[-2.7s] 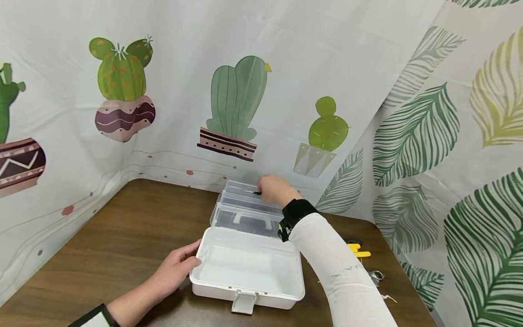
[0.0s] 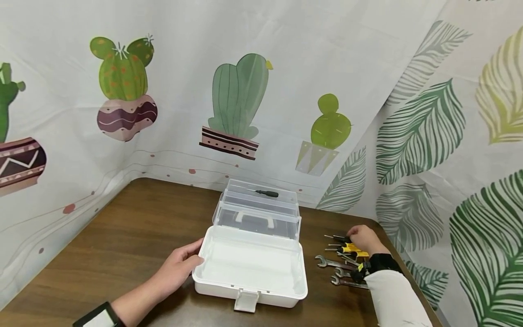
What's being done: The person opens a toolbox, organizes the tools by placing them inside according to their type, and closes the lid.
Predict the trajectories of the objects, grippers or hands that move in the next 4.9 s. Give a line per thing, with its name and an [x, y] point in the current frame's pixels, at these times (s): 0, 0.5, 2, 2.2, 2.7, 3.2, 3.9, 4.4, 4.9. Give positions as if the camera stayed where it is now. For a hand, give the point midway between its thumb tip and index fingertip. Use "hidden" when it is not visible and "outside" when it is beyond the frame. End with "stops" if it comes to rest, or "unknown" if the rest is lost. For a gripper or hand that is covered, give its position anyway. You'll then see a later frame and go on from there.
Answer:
small black screwdriver: [346, 238] [348, 239] [351, 236] [353, 235] [356, 233] [352, 217] [338, 190] [320, 173] [296, 167]
right hand: [347, 236] [349, 239] [352, 239] [353, 239] [355, 236] [348, 220] [335, 193] [317, 177] [295, 171]

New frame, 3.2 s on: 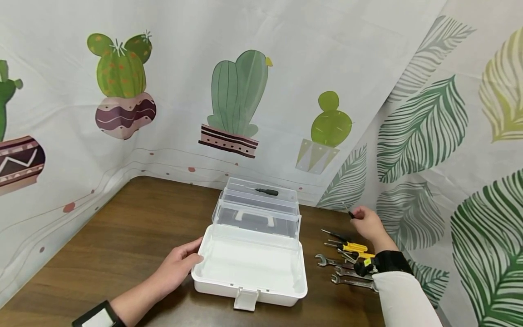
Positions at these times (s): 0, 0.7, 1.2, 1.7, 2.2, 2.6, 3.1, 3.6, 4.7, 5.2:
small black screwdriver: [352, 215] [339, 188] [320, 172] [296, 166] [277, 171] [266, 181] [262, 189] stops
right hand: [348, 218] [335, 192] [317, 175] [295, 169] [278, 174] [267, 183] [263, 190] [261, 192] stops

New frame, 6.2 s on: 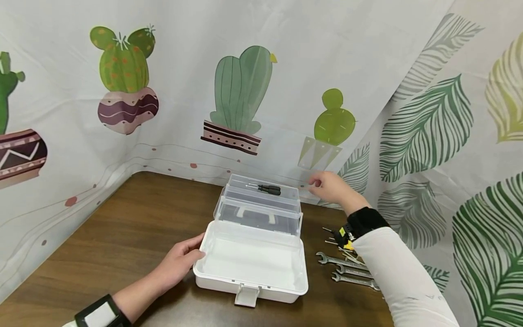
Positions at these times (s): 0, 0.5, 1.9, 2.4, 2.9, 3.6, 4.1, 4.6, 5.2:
right hand: [305, 187] [334, 199] [331, 232] [331, 233] [332, 233] [332, 233] [333, 233] [334, 233] [337, 230]

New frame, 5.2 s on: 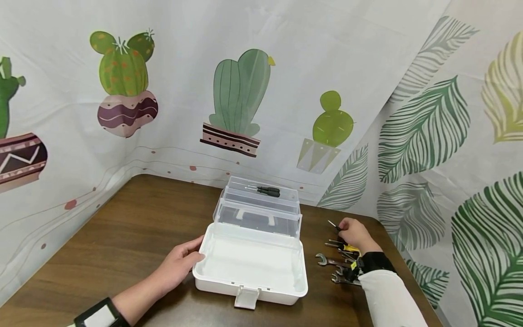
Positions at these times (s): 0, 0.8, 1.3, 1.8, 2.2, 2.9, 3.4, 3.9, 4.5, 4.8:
small black screwdriver: [339, 229] [343, 213] [339, 198] [334, 181] [324, 170] [293, 162] [272, 168] [261, 183] [261, 189] [260, 189]
right hand: [337, 232] [340, 216] [336, 201] [332, 184] [323, 173] [293, 165] [272, 171] [263, 184] [261, 191] [260, 192]

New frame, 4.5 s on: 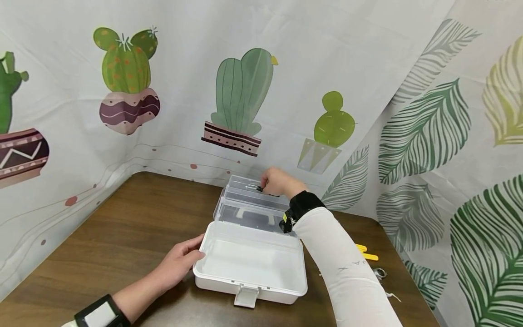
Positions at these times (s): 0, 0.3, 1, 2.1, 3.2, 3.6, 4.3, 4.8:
right hand: [262, 191] [261, 191] [260, 192] [259, 193] [288, 189] [319, 203] [341, 234] [345, 242]

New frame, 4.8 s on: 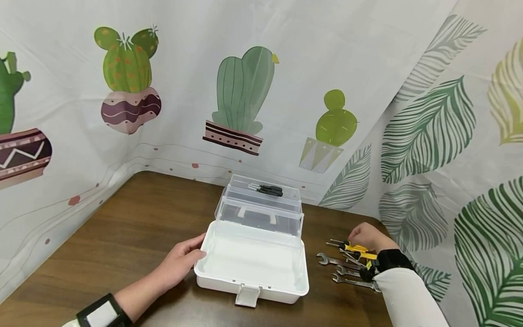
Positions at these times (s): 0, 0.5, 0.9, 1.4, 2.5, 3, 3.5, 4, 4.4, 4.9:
small black screwdriver: [345, 243] [345, 242] [345, 241] [345, 240] [348, 235] [349, 215] [346, 191] [323, 171] [301, 167] [273, 173]
right hand: [347, 242] [346, 243] [346, 242] [345, 242] [347, 236] [346, 217] [342, 192] [320, 173] [300, 168] [272, 176]

